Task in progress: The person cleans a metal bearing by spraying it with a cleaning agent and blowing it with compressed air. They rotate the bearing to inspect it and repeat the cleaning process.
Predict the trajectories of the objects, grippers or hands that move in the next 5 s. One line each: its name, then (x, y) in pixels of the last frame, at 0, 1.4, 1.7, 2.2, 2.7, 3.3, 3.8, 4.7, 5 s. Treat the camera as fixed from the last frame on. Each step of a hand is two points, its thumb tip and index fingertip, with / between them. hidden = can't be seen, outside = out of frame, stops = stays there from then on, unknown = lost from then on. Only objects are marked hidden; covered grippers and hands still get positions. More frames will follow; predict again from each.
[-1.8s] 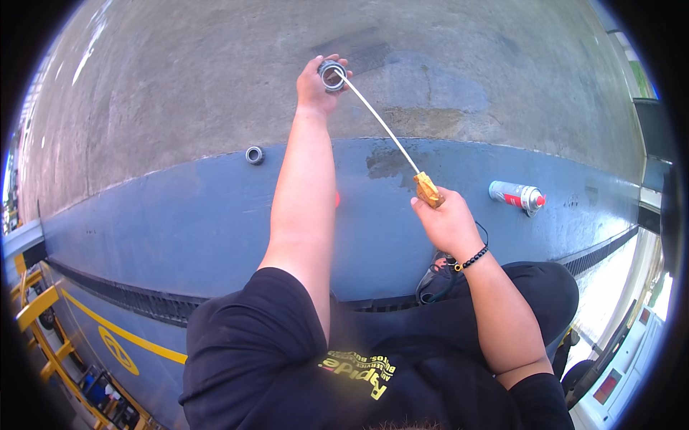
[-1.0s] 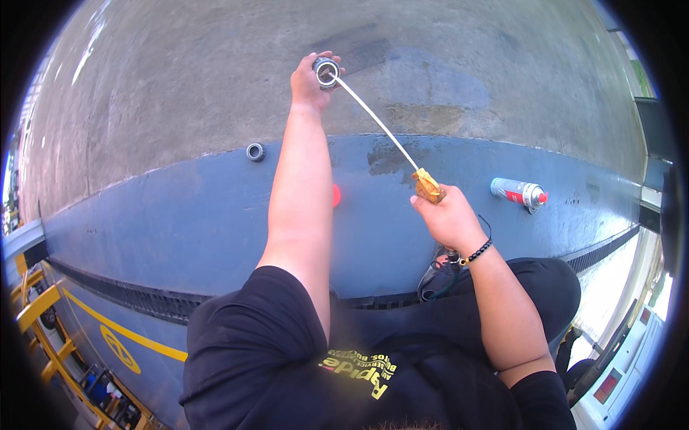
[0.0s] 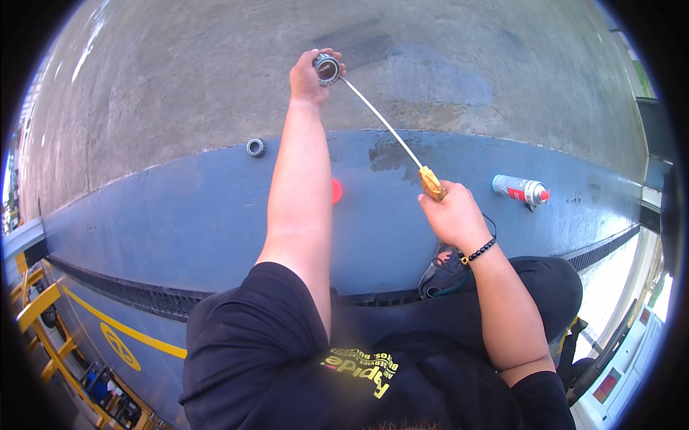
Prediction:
large tapered roller bearing: (326, 69) (338, 68) (333, 70) (333, 73) (329, 70) (311, 67) (321, 70) stops
left hand: (313, 51)/(328, 51) (326, 51)/(342, 50) (320, 52)/(336, 51) (324, 57)/(338, 58) (323, 53)/(337, 55) (293, 55)/(301, 56) (297, 61)/(308, 61) (300, 57)/(307, 53) (302, 56)/(317, 52)

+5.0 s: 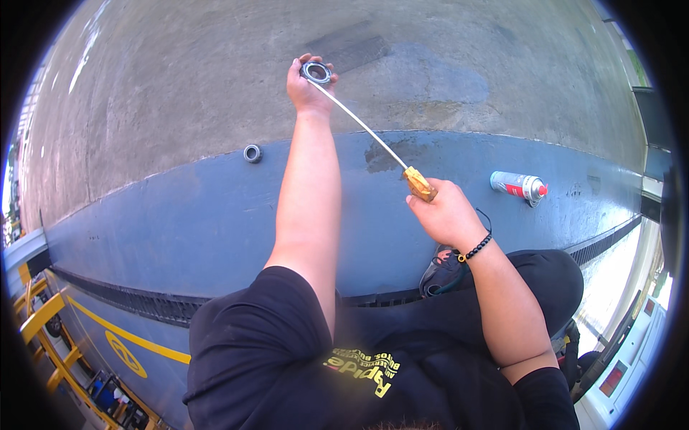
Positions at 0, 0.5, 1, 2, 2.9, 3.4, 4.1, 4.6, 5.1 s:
large tapered roller bearing: (315, 73) (315, 75) (312, 74) (434, 124) (427, 128) (437, 138) (437, 148) (438, 145) (438, 150)
yellow air blow gun with long nozzle: (419, 184) (425, 181) (395, 197) (415, 173) stops
aerosol cleaner can with red nozzle: (518, 185) (518, 185) (518, 185) (518, 185) (463, 199) (462, 192) (469, 194) (474, 192) (474, 199)
left hand: (294, 62)/(308, 57) (299, 60)/(313, 53) (304, 60)/(303, 51) (412, 89)/(444, 90) (421, 107)/(425, 110) (434, 117)/(438, 120) (439, 125)/(450, 132) (446, 135)/(443, 127) (441, 133)/(435, 128)
right hand: (411, 197)/(416, 197) (415, 192)/(419, 190) (391, 208)/(402, 188) (527, 193)/(549, 191) (456, 207)/(453, 175) (454, 198)/(453, 170) (461, 197)/(464, 168) (463, 197)/(467, 167) (463, 203)/(467, 174)

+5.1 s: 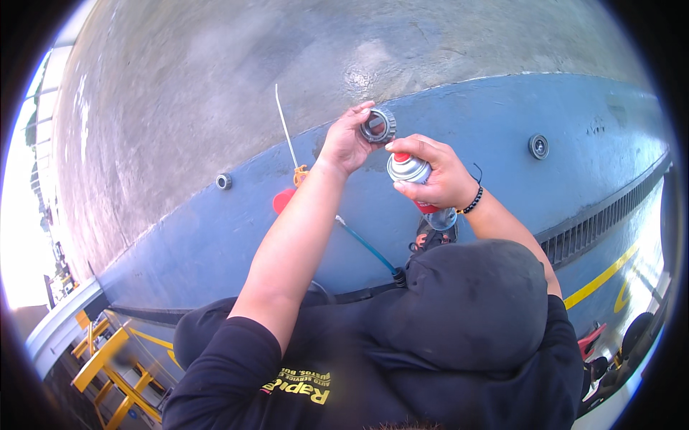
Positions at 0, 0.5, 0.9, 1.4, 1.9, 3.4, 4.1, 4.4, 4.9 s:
large tapered roller bearing: (378, 126) (372, 127) (378, 128) (374, 124) (382, 127) (365, 107) (368, 106) (370, 112) (376, 118)
aerosol cleaner can with red nozzle: (413, 177) (413, 175) (406, 188) (403, 188) (406, 179) stops
left hand: (370, 107)/(370, 102) (362, 101)/(373, 108) (360, 103)/(378, 107) (351, 99)/(370, 101) (359, 100)/(384, 101) (361, 97)/(361, 89) (358, 96)/(365, 91) (350, 94)/(366, 92) (358, 91)/(384, 88)
right hand: (399, 185)/(390, 150) (399, 189)/(388, 153) (396, 199)/(383, 165) (395, 204)/(379, 170) (395, 192)/(383, 156) (391, 194)/(381, 162) (394, 192)/(385, 158) (401, 203)/(387, 163) (398, 199)/(383, 166)

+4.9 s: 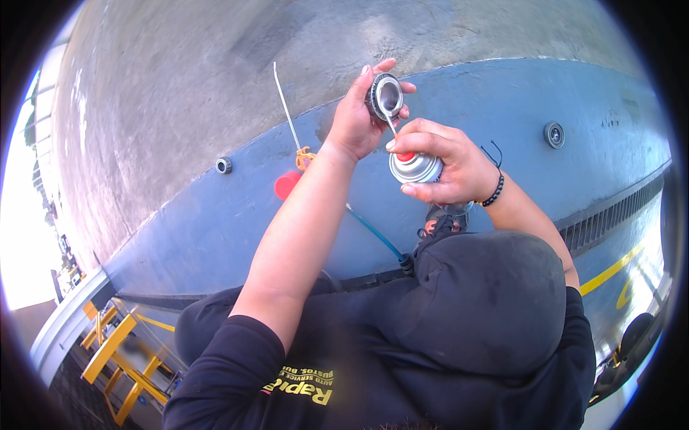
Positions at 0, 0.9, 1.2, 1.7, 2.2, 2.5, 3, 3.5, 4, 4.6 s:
large tapered roller bearing: (384, 97) (369, 78) (395, 84) (439, 102) (319, 53) (225, 67) (251, 53) (277, 11) (266, 10) (265, 5)
yellow air blow gun with long nozzle: (305, 159) (305, 159) (305, 159) (305, 159) (305, 159) (309, 157) (347, 118) (338, 157) (322, 155) (323, 155)
aerosol cleaner can with red nozzle: (418, 170) (525, 98) (524, 108) stops
left hand: (365, 68)/(393, 65) (393, 94)/(365, 48) (433, 121)/(390, 45) (451, 145)/(432, 61) (284, 49)/(290, 24) (216, 62)/(217, 54) (230, 55)/(237, 53) (240, 10)/outside (234, 10)/outside (234, 5)/outside
right hand: (409, 187)/(393, 151) (521, 89)/(567, 78) (523, 105)/(566, 93) (464, 113)/(445, 82) (388, 117)/(386, 100) (329, 188)/(327, 154) (367, 135)/(388, 113) (405, 120)/(409, 147) (386, 122)/(405, 149) (387, 122)/(414, 148)

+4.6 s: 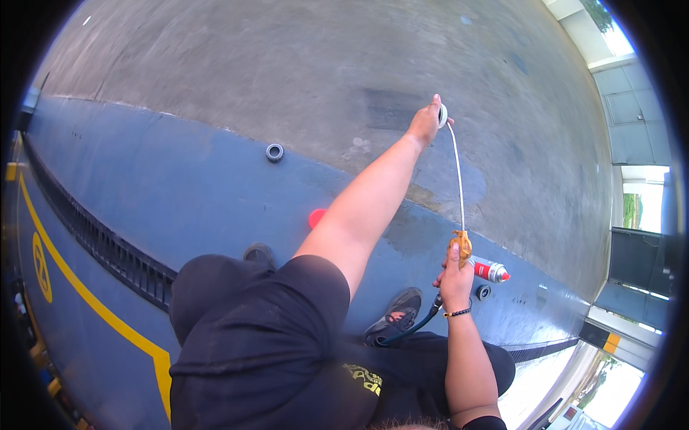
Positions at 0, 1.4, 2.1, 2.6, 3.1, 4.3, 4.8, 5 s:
large tapered roller bearing: (441, 115) (437, 115) (435, 111) (440, 108) (516, 94) (555, 111) (572, 112) (580, 116)
yellow air blow gun with long nozzle: (461, 246) (458, 238) (457, 239) (474, 239) (460, 223) (451, 238) stops
left hand: (437, 95)/(452, 116) (428, 95)/(450, 119) (427, 91)/(445, 112) (429, 93)/(446, 99) (493, 115)/(516, 71) (545, 180)/(553, 72) (537, 217)/(573, 68) (537, 225)/(579, 67)
right hand: (456, 244)/(444, 262) (452, 238)/(445, 258) (444, 243)/(442, 254) (452, 244)/(456, 236) (434, 230)/(437, 223) (428, 229)/(429, 225) (425, 229)/(424, 227) (425, 229)/(424, 228)

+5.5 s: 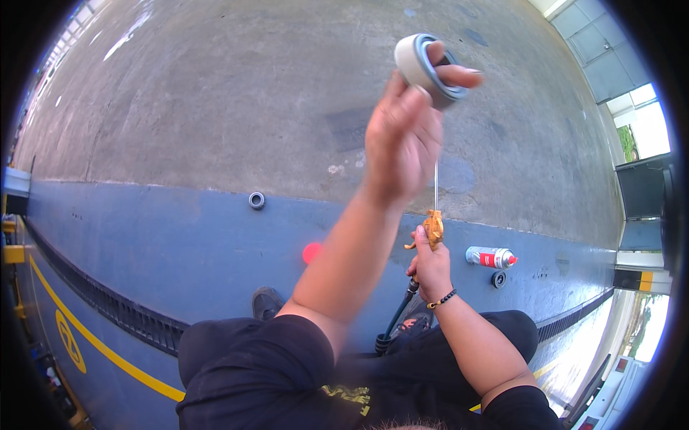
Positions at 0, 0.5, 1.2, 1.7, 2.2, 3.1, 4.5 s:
large tapered roller bearing: (428, 71) (362, 121) (366, 115) (371, 115) (407, 80) (450, 64) (440, 61)
yellow air blow gun with long nozzle: (433, 228) (416, 242) (415, 253) (414, 252) (456, 223) (420, 262) (440, 234)
left hand: (408, 96)/(433, 48) (338, 104)/(369, 112) (347, 96)/(374, 108) (351, 96)/(381, 112) (343, 85)/(412, 63) (426, 161)/(448, 41) (356, 90)/(440, 40)
right hand: (421, 228)/(413, 241) (405, 243)/(399, 257) (402, 253)/(403, 274) (403, 252)/(401, 268) (450, 217)/(430, 221) (431, 221)/(416, 237) (424, 224)/(409, 225)

